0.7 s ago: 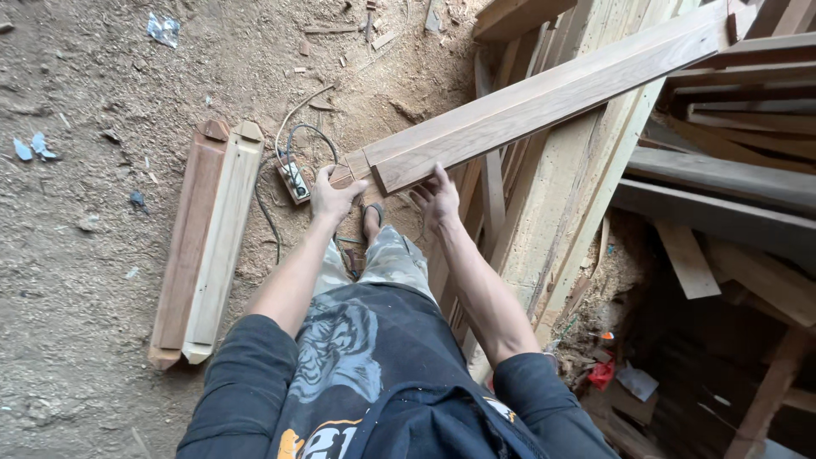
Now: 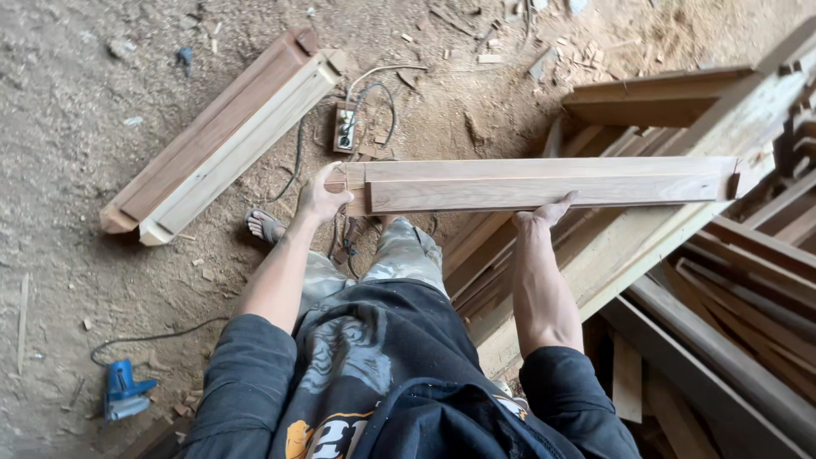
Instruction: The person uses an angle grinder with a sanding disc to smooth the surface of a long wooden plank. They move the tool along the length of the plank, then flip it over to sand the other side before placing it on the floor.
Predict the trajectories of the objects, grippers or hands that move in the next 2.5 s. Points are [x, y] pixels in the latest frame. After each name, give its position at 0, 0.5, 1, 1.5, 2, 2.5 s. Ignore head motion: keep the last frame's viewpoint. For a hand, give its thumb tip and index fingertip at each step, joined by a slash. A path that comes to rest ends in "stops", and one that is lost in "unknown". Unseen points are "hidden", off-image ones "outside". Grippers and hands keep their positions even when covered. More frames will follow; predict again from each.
long pinkish wooden plank with pointed ends: [542, 184] [271, 197] [178, 202] [203, 181] [216, 159] [207, 154]
left hand: [354, 201]/[343, 166] [108, 279]/[78, 244] [75, 316]/[55, 321] [139, 282]/[130, 285] [151, 248]/[140, 254] [142, 236]/[138, 240]
right hand: [576, 197]/[549, 185] [328, 190]/[315, 179] [225, 167]/[233, 167] [240, 149]/[244, 158] [241, 134]/[253, 157] [211, 178]/[221, 181]

